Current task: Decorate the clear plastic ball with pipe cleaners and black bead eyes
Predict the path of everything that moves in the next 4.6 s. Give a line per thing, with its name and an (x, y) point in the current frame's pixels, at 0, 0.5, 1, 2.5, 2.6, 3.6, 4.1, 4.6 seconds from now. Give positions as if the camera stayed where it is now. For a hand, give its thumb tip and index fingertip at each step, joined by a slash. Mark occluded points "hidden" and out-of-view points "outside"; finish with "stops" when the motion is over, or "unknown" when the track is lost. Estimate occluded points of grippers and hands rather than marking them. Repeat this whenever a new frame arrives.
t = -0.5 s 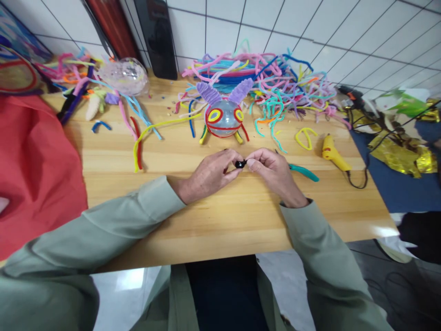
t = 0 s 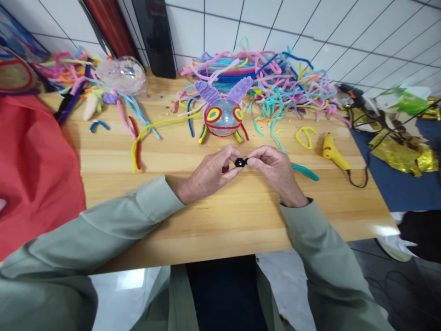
right hand: (244, 160)/(248, 160) (244, 160)/(247, 161) (247, 163)/(247, 164) (244, 160)/(245, 149) (244, 160)/(245, 150) (241, 161)/(243, 159) (241, 165)/(244, 165) (239, 168)/(246, 171)

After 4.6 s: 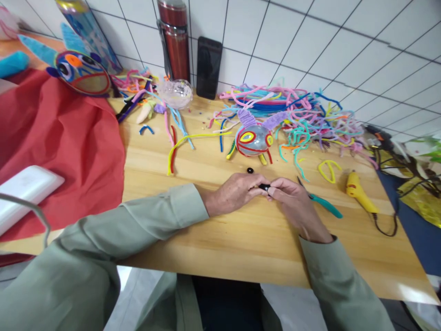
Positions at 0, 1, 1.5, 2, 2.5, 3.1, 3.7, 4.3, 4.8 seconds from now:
black bead eye: (265, 188) (269, 182) (268, 183) (267, 183) (268, 181) (267, 182) (274, 186) (271, 188) (270, 183)
left hand: (266, 192)/(266, 191) (266, 189)/(270, 180) (266, 189)/(273, 183) (267, 189)/(270, 181) (272, 184)/(270, 178) (268, 185)/(264, 181) (276, 190)/(269, 186) (274, 195)/(265, 192) (275, 188)/(261, 188)
right hand: (265, 190)/(270, 194) (272, 180)/(271, 181) (272, 181)/(269, 181) (273, 182)/(271, 176) (272, 187)/(274, 174) (272, 183)/(271, 179) (280, 179)/(277, 187) (273, 181)/(270, 184) (269, 187)/(269, 180)

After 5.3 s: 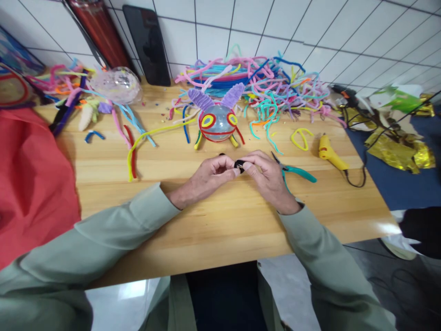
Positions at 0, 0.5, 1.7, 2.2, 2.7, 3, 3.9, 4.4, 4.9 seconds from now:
black pipe cleaner: (243, 165) (241, 163) (236, 169) (239, 172) (239, 172) (241, 172) (240, 174) (251, 158) (248, 161)
left hand: (243, 173)/(233, 176) (238, 173)/(233, 174) (232, 172)/(229, 179) (235, 163)/(229, 172) (238, 170)/(233, 176) (240, 172)/(235, 177) (246, 175)/(237, 178) (247, 172)/(241, 167) (245, 172)/(242, 168)
right hand: (241, 163)/(236, 166) (242, 160)/(239, 167) (240, 167)/(230, 168) (239, 164)/(235, 163) (237, 168)/(232, 163) (241, 165)/(233, 163) (242, 168)/(233, 163) (241, 170)/(246, 165) (239, 171)/(241, 167)

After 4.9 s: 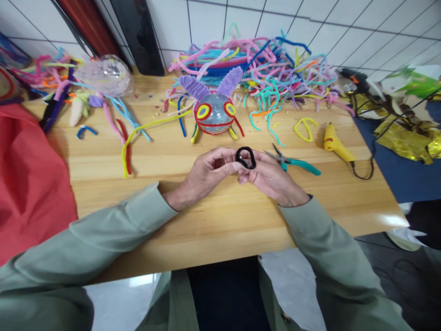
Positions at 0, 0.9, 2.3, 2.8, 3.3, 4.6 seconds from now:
black bead eye: (241, 161) (235, 161) (230, 161) (233, 164) (238, 162) (235, 160)
black pipe cleaner: (247, 154) (239, 149) (235, 151) (235, 152) (237, 153) (246, 160)
left hand: (244, 166)/(240, 162) (240, 165)/(229, 166) (235, 165)/(230, 165) (235, 170)/(233, 169) (243, 166)/(234, 170) (242, 166)/(236, 162)
right hand: (238, 165)/(240, 161) (237, 153)/(240, 159) (233, 156)/(242, 166) (234, 155)/(246, 166) (240, 150)/(245, 162) (237, 158)/(242, 151)

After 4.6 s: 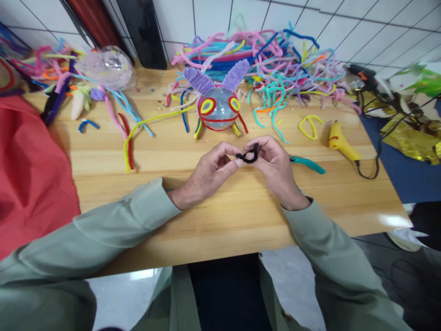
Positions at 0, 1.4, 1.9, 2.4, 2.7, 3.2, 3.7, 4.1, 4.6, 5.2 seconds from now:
black pipe cleaner: (250, 156) (248, 148) (243, 160) (245, 164) (245, 166) (245, 165) (248, 166) (248, 168) (243, 168) (245, 165)
left hand: (246, 163)/(240, 158) (244, 157)/(238, 157) (241, 163)/(239, 159) (242, 163)/(240, 161) (246, 163)/(240, 162) (245, 167)/(241, 163) (243, 158)/(242, 161) (245, 154)/(237, 166) (243, 154)/(233, 165) (249, 163)/(242, 166)
right hand: (241, 155)/(246, 147) (245, 157)/(241, 160) (245, 157)/(241, 160) (244, 156)/(245, 162) (245, 156)/(245, 162) (246, 155)/(247, 161) (249, 154)/(249, 159) (248, 154)/(249, 155) (243, 163)/(243, 164) (247, 162)/(247, 164)

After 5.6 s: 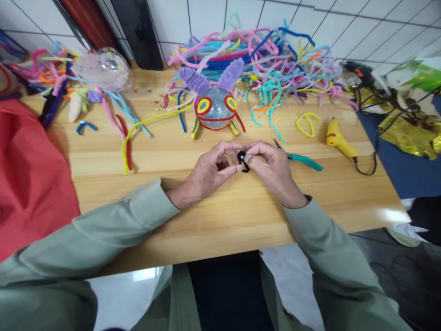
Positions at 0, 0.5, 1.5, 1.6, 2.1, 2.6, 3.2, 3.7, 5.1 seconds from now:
black pipe cleaner: (245, 167) (242, 169) (243, 169) (241, 168) (238, 169) (239, 170) (241, 171) (242, 172) (227, 166)
left hand: (246, 168)/(243, 153) (243, 164)/(243, 158) (243, 165)/(238, 160) (243, 164)/(237, 160) (237, 162)/(233, 164) (237, 160)/(233, 162) (242, 165)/(234, 162) (247, 165)/(234, 162) (232, 164)/(231, 169)
right hand: (245, 157)/(245, 162) (242, 158)/(242, 164) (243, 159)/(243, 163) (243, 158)/(243, 160) (237, 160)/(238, 157) (236, 158)/(237, 153) (240, 156)/(236, 152) (241, 156)/(237, 153) (235, 157)/(233, 150)

